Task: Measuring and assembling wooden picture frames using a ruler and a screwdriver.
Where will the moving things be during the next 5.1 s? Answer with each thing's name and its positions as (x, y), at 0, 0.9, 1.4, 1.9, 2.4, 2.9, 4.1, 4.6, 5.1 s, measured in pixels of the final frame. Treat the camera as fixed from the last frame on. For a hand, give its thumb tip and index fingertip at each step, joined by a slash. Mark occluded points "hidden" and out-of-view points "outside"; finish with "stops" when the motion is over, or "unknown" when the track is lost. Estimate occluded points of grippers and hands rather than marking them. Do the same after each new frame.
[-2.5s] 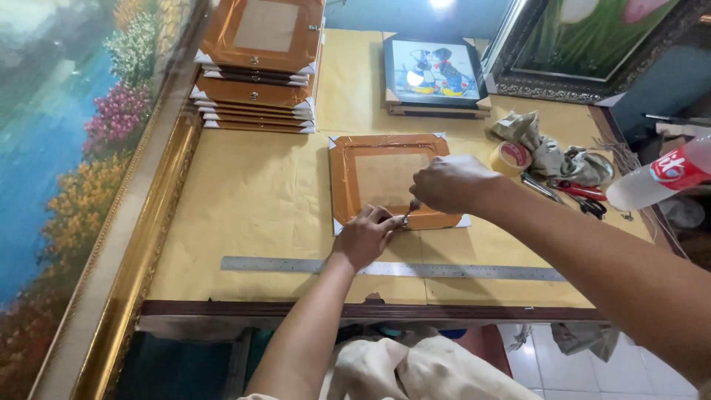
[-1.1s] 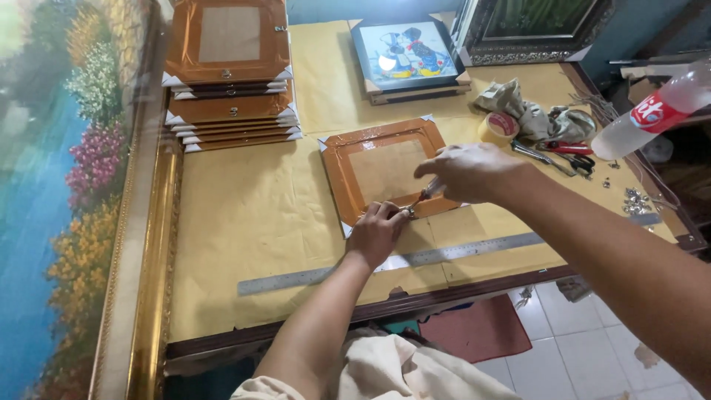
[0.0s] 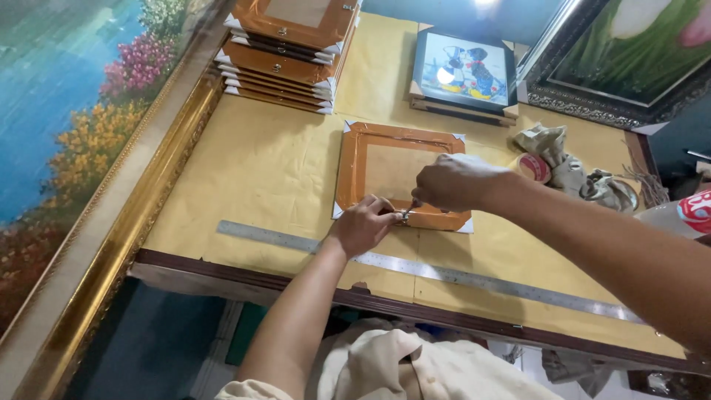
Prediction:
right hand: (417, 194)/(420, 201) (427, 190)/(424, 188) (414, 191)/(412, 179) (430, 184)/(415, 196) (435, 185)/(416, 196) (424, 177)/(412, 194) (419, 183)/(423, 189) (425, 182)/(414, 193) (424, 183)/(409, 192)

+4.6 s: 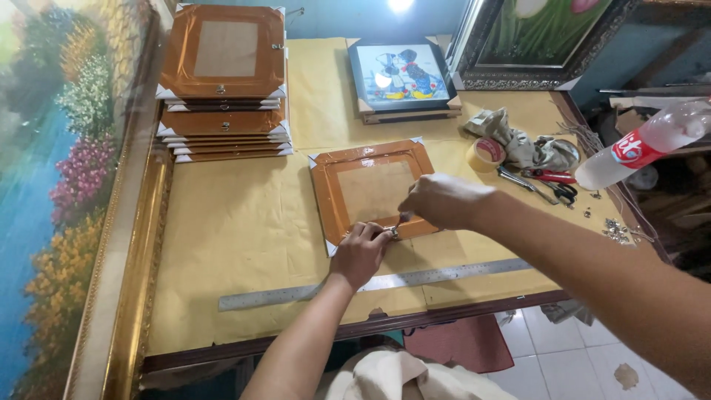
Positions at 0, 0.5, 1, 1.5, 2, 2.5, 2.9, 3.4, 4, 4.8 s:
right hand: (415, 208)/(407, 219) (416, 209)/(404, 221) (428, 208)/(414, 219) (422, 213)/(411, 223) (430, 208)/(412, 218) (444, 205)/(419, 215) (410, 213)/(430, 203) (405, 214)/(421, 191) (433, 220)/(406, 206) (422, 212)/(427, 219)

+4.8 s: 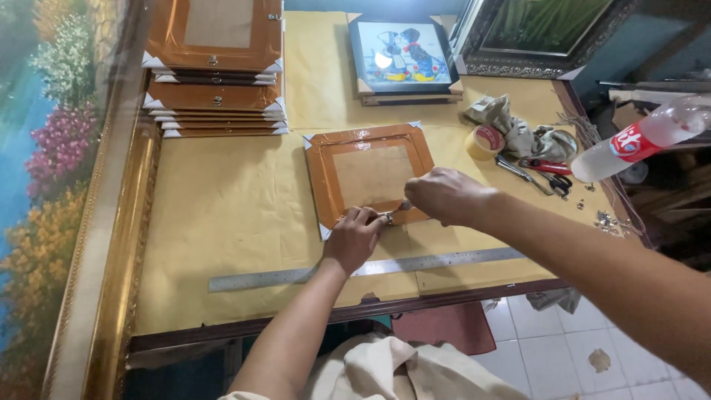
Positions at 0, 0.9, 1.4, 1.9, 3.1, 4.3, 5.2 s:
right hand: (420, 198)/(424, 205) (422, 197)/(408, 208) (425, 197)/(399, 203) (429, 198)/(393, 191) (411, 203)/(405, 212) (406, 192)/(409, 197) (421, 202)/(405, 211)

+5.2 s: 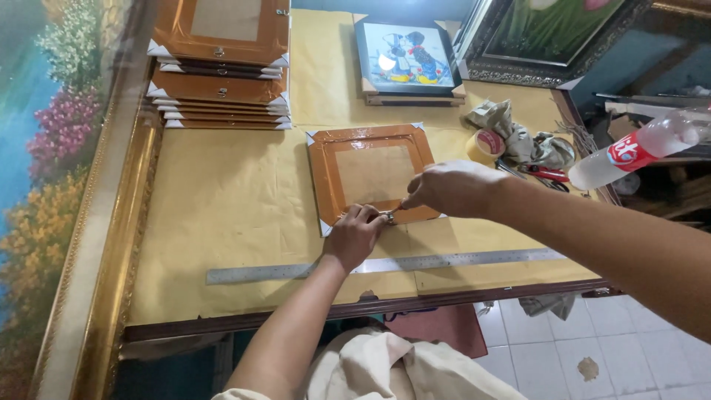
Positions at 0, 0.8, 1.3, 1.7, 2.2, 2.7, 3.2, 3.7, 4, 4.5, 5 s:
right hand: (424, 200)/(407, 209) (421, 190)/(419, 192) (410, 190)/(422, 205) (434, 200)/(415, 208) (429, 202)/(412, 205) (415, 189)/(412, 197) (440, 202)/(400, 188) (421, 200)/(400, 170) (419, 194)/(423, 200) (415, 194)/(425, 206) (410, 190)/(410, 202)

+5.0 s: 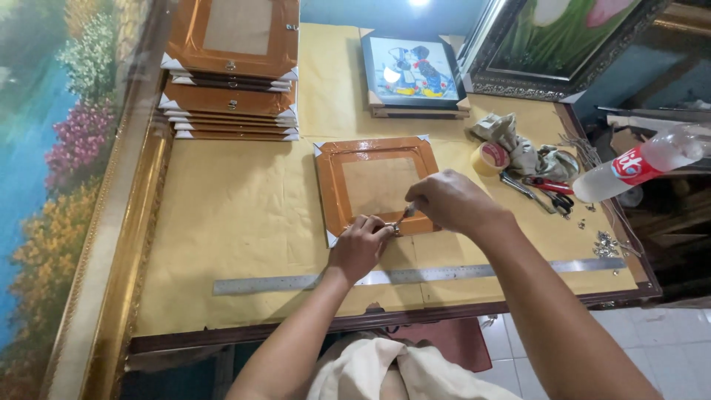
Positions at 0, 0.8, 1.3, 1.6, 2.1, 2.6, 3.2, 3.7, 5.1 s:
right hand: (418, 205)/(418, 216) (428, 211)/(442, 196) (426, 216)/(423, 205) (426, 208)/(425, 215) (422, 209)/(422, 216) (410, 203)/(412, 210) (422, 201)/(427, 206) (416, 202)/(405, 207) (435, 201)/(412, 215)

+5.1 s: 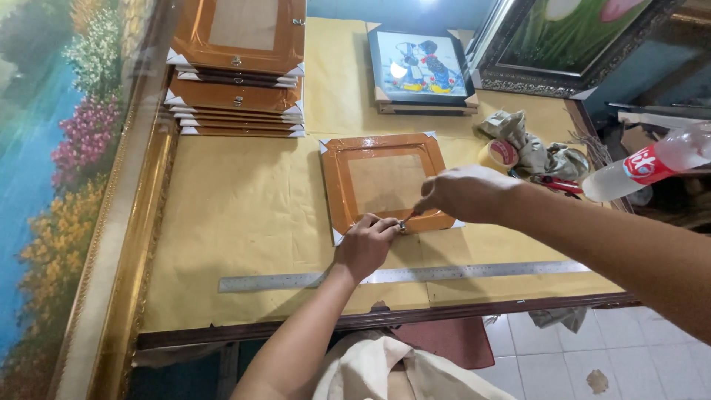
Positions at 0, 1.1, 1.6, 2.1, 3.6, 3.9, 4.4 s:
right hand: (441, 200)/(417, 214) (442, 214)/(421, 215) (443, 204)/(423, 211) (422, 210)/(411, 223) (425, 208)/(416, 219) (425, 205)/(423, 186) (416, 205)/(431, 180)

